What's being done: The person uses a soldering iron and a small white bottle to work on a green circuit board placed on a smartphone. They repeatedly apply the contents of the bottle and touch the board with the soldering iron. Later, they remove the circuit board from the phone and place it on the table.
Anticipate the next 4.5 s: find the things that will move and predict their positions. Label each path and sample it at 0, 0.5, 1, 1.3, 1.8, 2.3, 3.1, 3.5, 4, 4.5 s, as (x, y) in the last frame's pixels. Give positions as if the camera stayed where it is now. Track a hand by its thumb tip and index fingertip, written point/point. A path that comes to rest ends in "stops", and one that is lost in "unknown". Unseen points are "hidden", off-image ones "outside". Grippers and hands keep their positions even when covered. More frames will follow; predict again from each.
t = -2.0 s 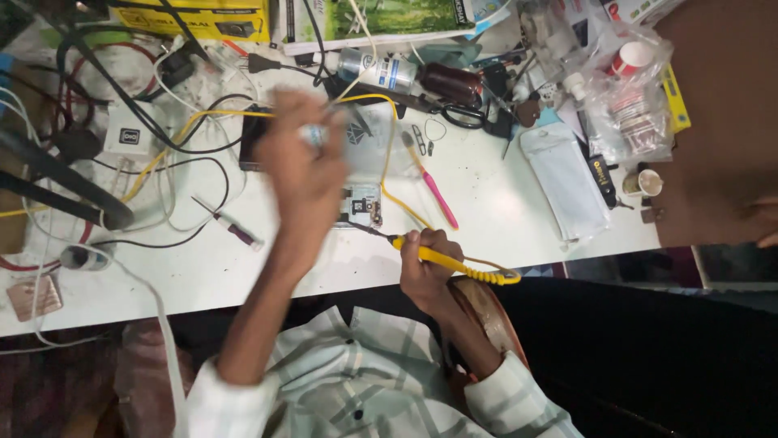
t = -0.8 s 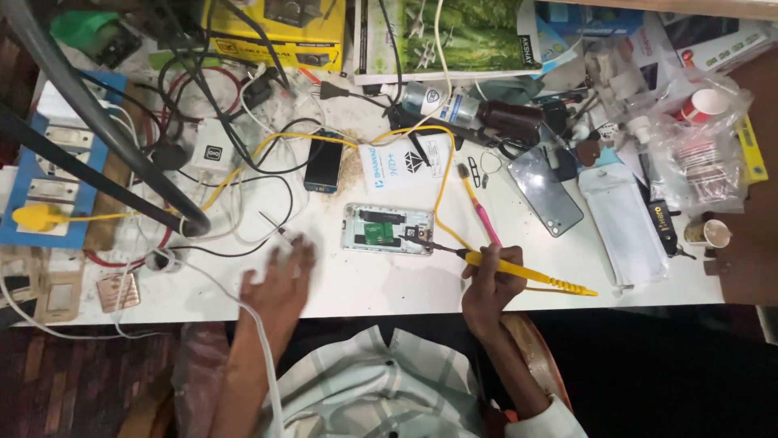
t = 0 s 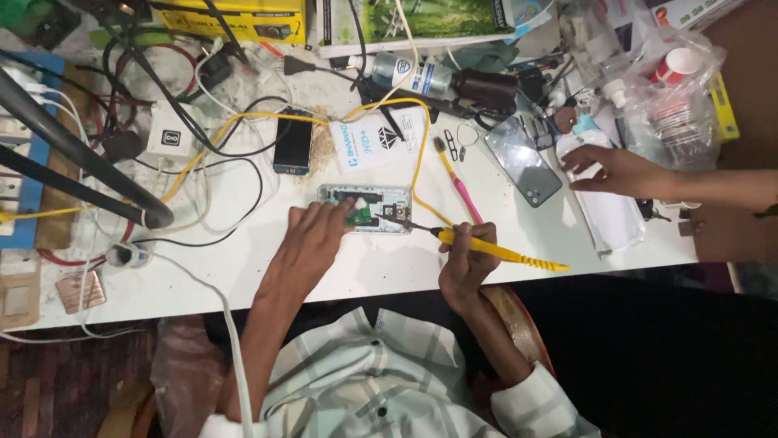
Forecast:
yellow soldering iron: (479, 245) (479, 243) (480, 250) (477, 258) (475, 254) (477, 259) (455, 261) stops
small white-capped screwdriver: (351, 214) (336, 238) (335, 246) (332, 245) (327, 243) (325, 235) (291, 230) (299, 229) (303, 237) (277, 239)
green circuit board: (361, 215) (344, 224) (343, 230) (348, 229) (339, 233) (352, 241) (334, 238) (335, 238) (331, 242) (339, 235)
opened white smartphone: (366, 208) (352, 219) (353, 223) (356, 224) (348, 230) (359, 237) (343, 233) stops
left hand: (337, 231)/(339, 206) (320, 250)/(325, 234) (341, 246)/(323, 215) (342, 249)/(323, 215) (327, 250)/(307, 218) (313, 250)/(314, 221) (298, 228)/(311, 226) (305, 232)/(318, 226) (308, 238)/(319, 232) (286, 239)/(288, 224)
right hand: (464, 225)/(460, 235) (468, 226)/(463, 234) (467, 230)/(464, 239) (463, 234)/(462, 242) (466, 234)/(462, 242) (470, 239)/(469, 246) (440, 243)/(438, 253) stops

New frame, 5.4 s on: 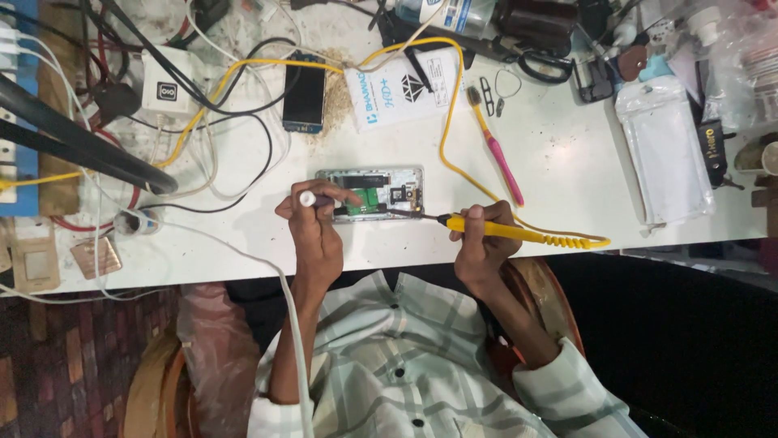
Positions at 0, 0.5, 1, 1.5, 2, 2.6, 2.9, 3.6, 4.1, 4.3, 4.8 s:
small white-capped screwdriver: (316, 201) (317, 201) (316, 204) (315, 201) (318, 199) (321, 195) (333, 195) (340, 205) (332, 210) stops
left hand: (325, 197)/(338, 194) (323, 199)/(334, 189) (323, 203)/(336, 197) (320, 203)/(335, 193) (326, 202)/(338, 196) (333, 199)/(343, 198) (337, 204)/(347, 196) (344, 210)/(353, 199) stops
right hand: (476, 208)/(475, 221) (477, 205)/(475, 220) (474, 207)/(474, 222) (470, 208)/(470, 224) (446, 206)/(448, 201) (457, 217)/(466, 234) (467, 204)/(473, 224) (489, 204)/(488, 219) (462, 212)/(463, 222) (453, 212)/(457, 222) (456, 213)/(458, 227)

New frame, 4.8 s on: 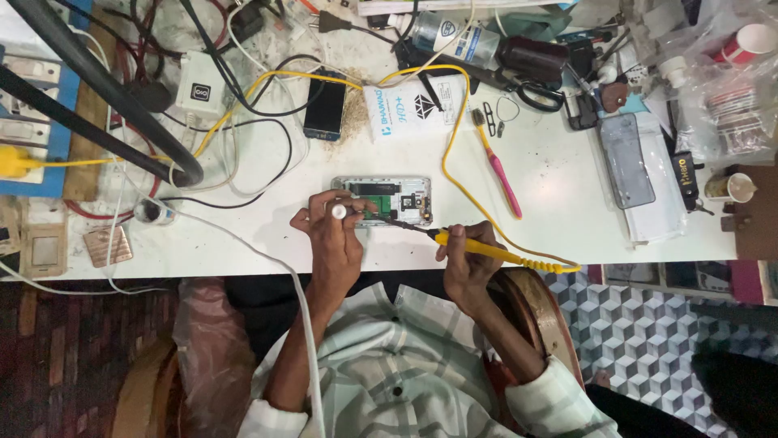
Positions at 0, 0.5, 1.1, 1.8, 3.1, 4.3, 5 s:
yellow soldering iron: (475, 246) (476, 245) (465, 220) (463, 251) (492, 228) (488, 249) (494, 235)
left hand: (351, 216)/(361, 209) (350, 218)/(362, 212) (352, 216)/(365, 218) (357, 219)/(369, 216) (344, 215)/(350, 220) stops
right hand: (458, 226)/(459, 240) (460, 225)/(464, 239) (428, 204)/(440, 218) (421, 236)/(430, 234) (499, 212)/(486, 225) (474, 228)/(474, 239) (496, 219)/(486, 230)

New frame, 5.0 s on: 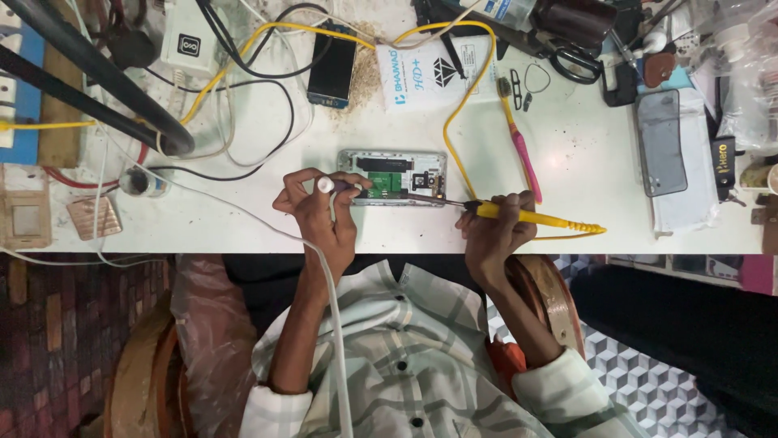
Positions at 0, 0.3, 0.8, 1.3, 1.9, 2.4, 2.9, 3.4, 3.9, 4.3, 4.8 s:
yellow soldering iron: (508, 213) (500, 217) (500, 228) (497, 231) (528, 213) (537, 216) (503, 221) (501, 219) (496, 223) (493, 236) (501, 228)
right hand: (513, 196)/(500, 207) (502, 198)/(492, 211) (490, 207)/(488, 218) (488, 205)/(487, 220) (518, 202)/(512, 196) (535, 201)/(522, 205) (489, 200)/(486, 215) (487, 199)/(485, 214) (482, 204)/(481, 217) (470, 213)/(473, 229) (483, 205)/(484, 220)

